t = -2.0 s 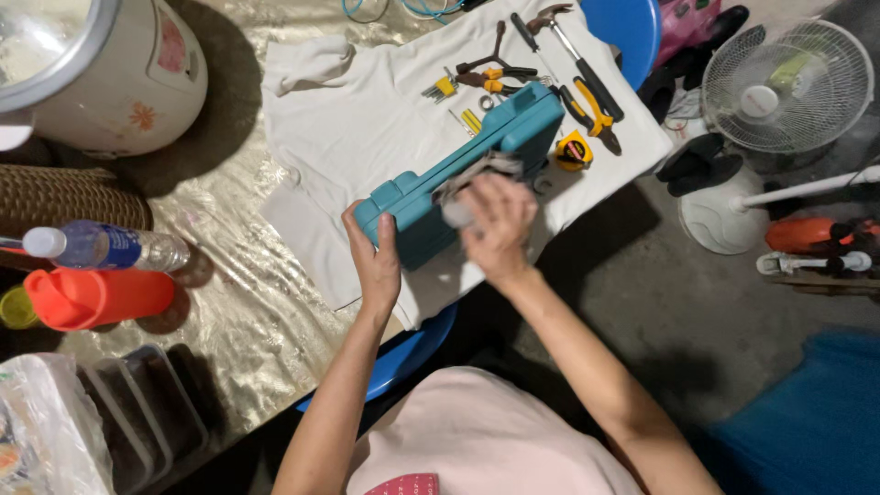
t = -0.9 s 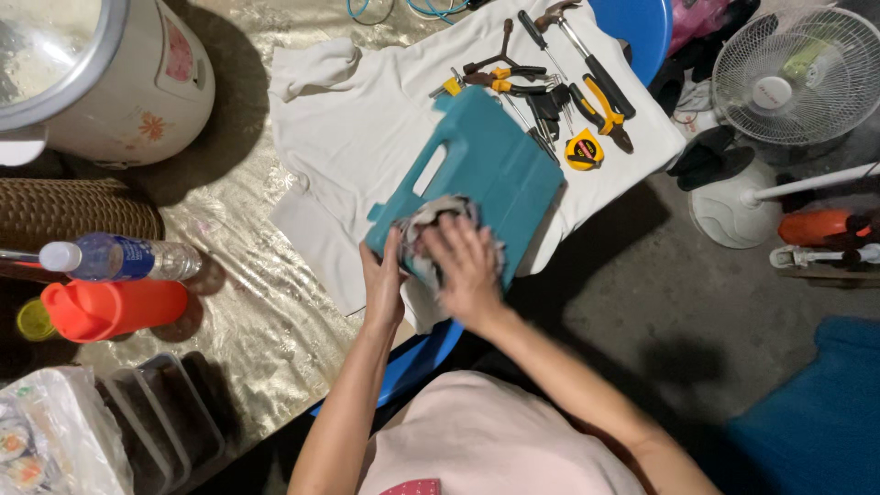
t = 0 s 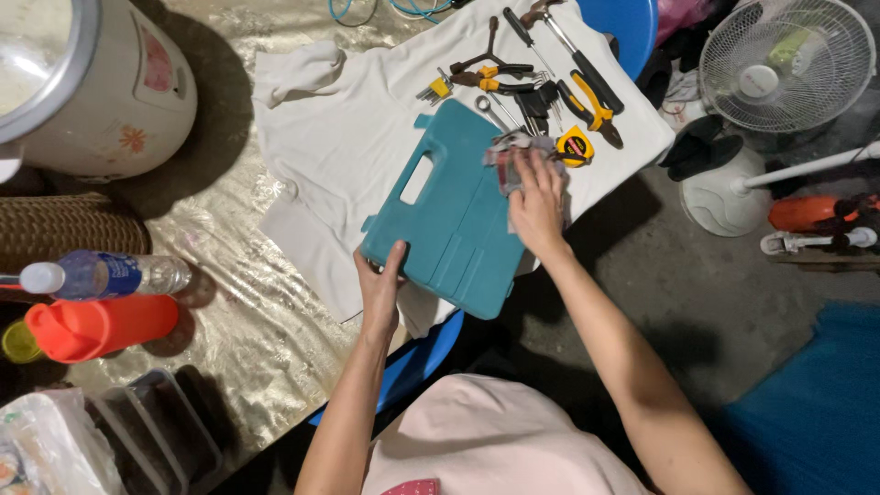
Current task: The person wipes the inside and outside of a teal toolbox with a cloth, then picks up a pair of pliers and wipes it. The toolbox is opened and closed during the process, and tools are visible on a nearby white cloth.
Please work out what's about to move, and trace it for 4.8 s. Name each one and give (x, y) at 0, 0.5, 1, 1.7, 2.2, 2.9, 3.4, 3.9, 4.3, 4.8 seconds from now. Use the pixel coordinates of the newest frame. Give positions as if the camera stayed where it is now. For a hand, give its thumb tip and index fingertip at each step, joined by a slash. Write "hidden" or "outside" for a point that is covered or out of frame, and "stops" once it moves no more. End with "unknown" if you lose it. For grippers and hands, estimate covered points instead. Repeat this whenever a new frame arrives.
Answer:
teal plastic toolbox: (458, 209) (456, 195) (419, 190) (417, 217) (413, 216) (408, 212) (407, 216) (403, 216) (407, 221) (411, 215)
crumpled patterned rag: (523, 158) (514, 203) (477, 189) (542, 209) (553, 234) (482, 213) (425, 176) (424, 179) (430, 177) (428, 151)
left hand: (400, 242)/(378, 241) (433, 296)/(386, 249) (403, 289)/(398, 269) (315, 234)/(299, 222) (323, 266)/(320, 258) (333, 263)/(337, 254) (355, 263)/(345, 248) stops
right hand: (521, 192)/(519, 155) (521, 191)/(501, 194) (466, 186)/(458, 186) (512, 214)/(507, 219) (537, 226)/(538, 221) (472, 248)/(466, 212) (421, 203)/(404, 182) (432, 201)/(413, 176) (420, 218)/(409, 193) (424, 179)/(411, 156)

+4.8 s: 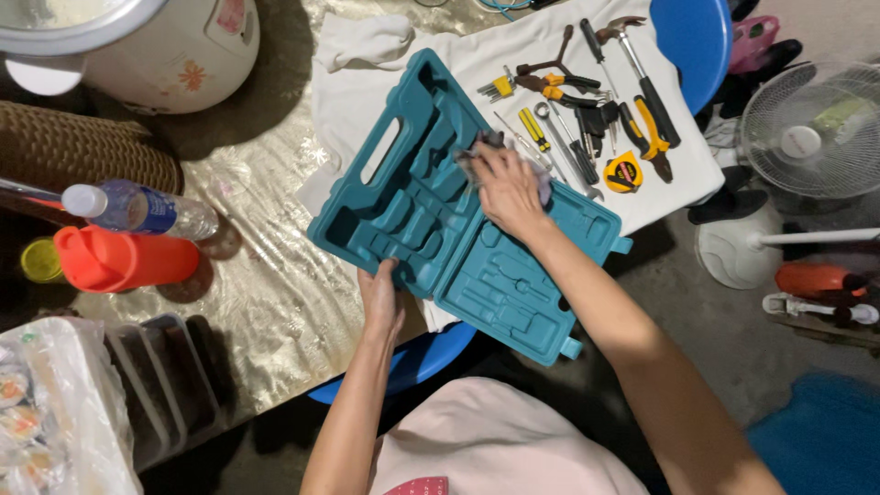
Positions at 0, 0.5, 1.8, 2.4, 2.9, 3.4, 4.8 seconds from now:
teal plastic toolbox: (465, 220) (462, 224) (482, 232) (479, 232) (469, 227) (502, 243) (662, 330)
crumpled patterned rag: (498, 159) (471, 183) (424, 172) (420, 174) (460, 75) (546, 115) (809, 210)
left hand: (395, 259)/(384, 238) (390, 254)/(383, 238) (400, 263)/(405, 252) (410, 268)/(406, 243) (399, 273)/(405, 254) (431, 286)/(433, 255) (586, 345)/(598, 301)
right hand: (487, 187)/(479, 161) (478, 212)/(474, 191) (430, 211)/(410, 182) (434, 204)/(416, 181) (489, 114)/(464, 75) (551, 140)/(537, 122) (733, 226)/(795, 198)

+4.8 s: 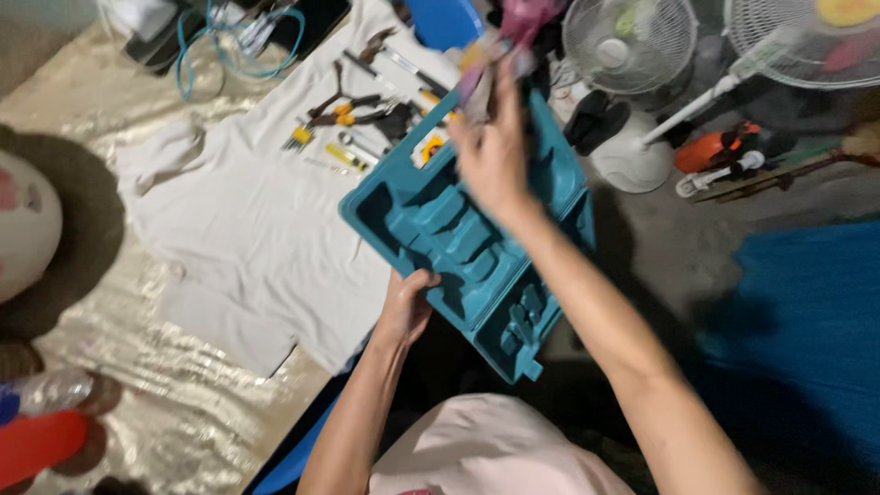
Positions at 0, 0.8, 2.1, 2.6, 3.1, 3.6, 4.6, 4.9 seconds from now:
teal plastic toolbox: (484, 231) (592, 220) (640, 223) (647, 228) (648, 231) (650, 234) (629, 192) (635, 198)
crumpled patterned rag: (481, 80) (667, 113) (710, 140) (681, 162) (742, 143) (643, 195) (615, 268) (750, 183)
left hand: (432, 279)/(429, 240) (522, 262)/(518, 224) (578, 254)/(575, 219) (581, 254)/(579, 221) (581, 259)/(586, 231) (584, 256)/(583, 225) (562, 233)/(562, 203) (568, 243)/(567, 205)
right hand: (449, 122)/(467, 78) (670, 143)/(668, 120) (709, 174)/(703, 144) (688, 197)/(667, 166) (740, 165)/(733, 131) (643, 206)/(639, 187) (620, 295)/(608, 274) (729, 221)/(728, 195)

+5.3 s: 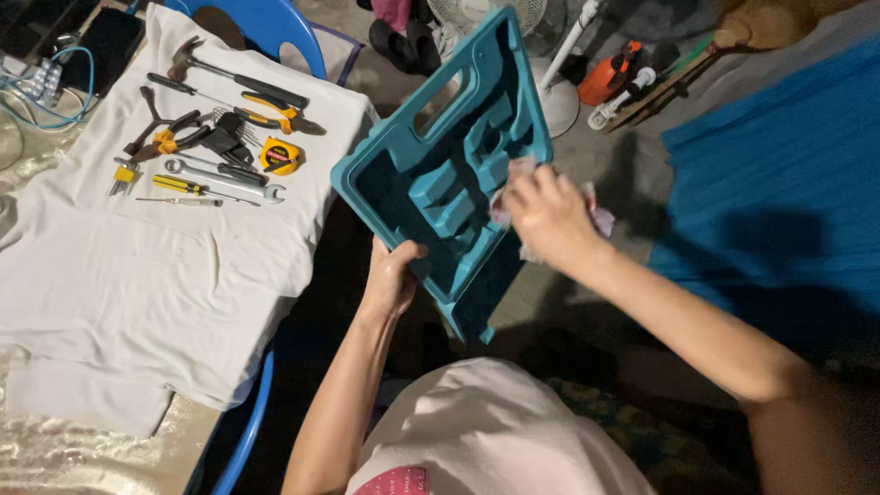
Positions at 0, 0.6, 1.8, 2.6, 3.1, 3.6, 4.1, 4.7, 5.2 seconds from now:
teal plastic toolbox: (454, 179) (457, 174) (469, 194) (482, 198) (481, 210) (477, 194) (476, 192) (473, 183) (485, 172)
crumpled patterned rag: (523, 195) (515, 203) (549, 107) (583, 40) (570, 87) (581, 114) (515, 109) (498, 184) (556, 233)
left hand: (420, 249)/(420, 212) (420, 251)/(420, 210) (412, 255)/(411, 222) (413, 265)/(417, 239) (425, 267)/(426, 227) (407, 247)/(410, 229) (413, 246)/(422, 227) (419, 244)/(416, 204) (421, 251)/(423, 209)
right hand: (522, 205)/(512, 184) (516, 218)/(506, 193) (535, 157)/(530, 132) (580, 80)/(581, 54) (563, 141)/(557, 102) (590, 116)/(579, 100) (526, 137)/(512, 111) (512, 217)/(493, 183) (551, 218)/(537, 214)

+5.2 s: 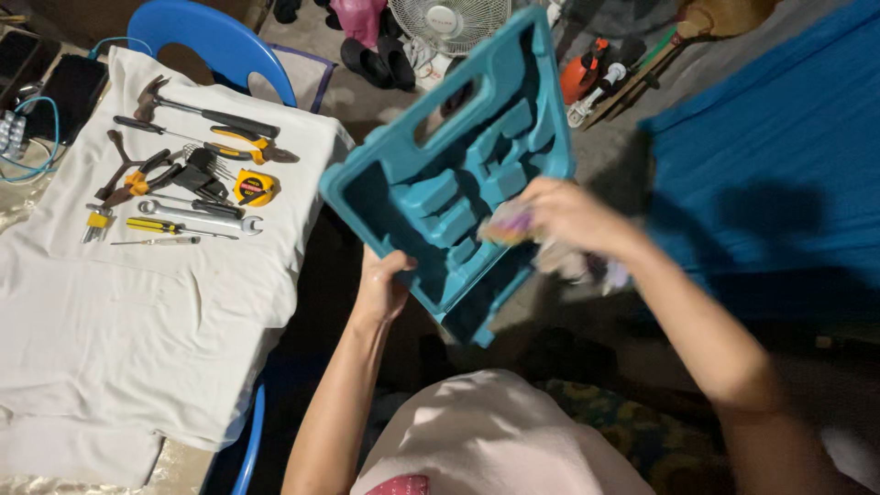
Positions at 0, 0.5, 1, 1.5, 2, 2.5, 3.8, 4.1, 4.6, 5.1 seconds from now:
teal plastic toolbox: (465, 182) (464, 185) (470, 194) (475, 191) (466, 181) (465, 189) (460, 178) (459, 159) (467, 191) (469, 183)
crumpled patterned rag: (539, 237) (556, 173) (554, 179) (543, 217) (539, 198) (548, 179) (568, 149) (462, 247) (467, 139) (506, 220)
left hand: (408, 263)/(406, 222) (409, 266)/(405, 223) (422, 258)/(422, 219) (428, 253)/(429, 220) (411, 248)/(405, 215) (413, 258)/(410, 218) (385, 241)/(390, 230) (388, 233)/(385, 216) (397, 244)/(392, 208) (408, 248)/(405, 209)
right hand: (533, 222)/(519, 219) (564, 188)/(563, 173) (548, 218)/(540, 192) (546, 225)/(540, 215) (557, 199)/(536, 178) (554, 193)/(550, 173) (571, 182)/(566, 139) (485, 269)/(458, 242) (475, 178)/(457, 146) (511, 247)/(505, 229)

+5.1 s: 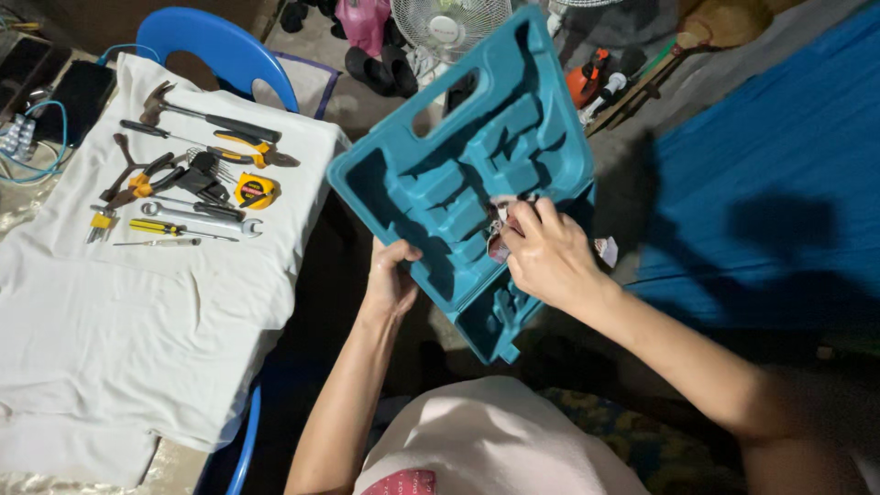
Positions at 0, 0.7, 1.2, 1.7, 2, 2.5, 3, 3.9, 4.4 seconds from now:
teal plastic toolbox: (474, 190) (489, 213) (496, 224) (492, 216) (475, 191) (471, 196) (465, 185) (450, 180) (443, 184)
crumpled patterned rag: (512, 227) (502, 142) (428, 247) (431, 204) (453, 266) (572, 170) (495, 237) (601, 192) (544, 157)
left hand: (414, 254)/(412, 216) (433, 256)/(432, 221) (437, 263)/(436, 222) (395, 219)/(425, 205) (402, 215)/(414, 200) (397, 231)/(400, 203) (397, 234)/(399, 219) (369, 247)/(375, 227) (358, 248)/(372, 216)
right hand: (517, 253)/(511, 235) (492, 174)/(493, 158) (436, 234)/(433, 225) (432, 266)/(420, 226) (451, 303)/(447, 285) (588, 189)/(585, 169) (518, 255)/(505, 236) (616, 172)/(582, 156) (536, 206)/(536, 152)

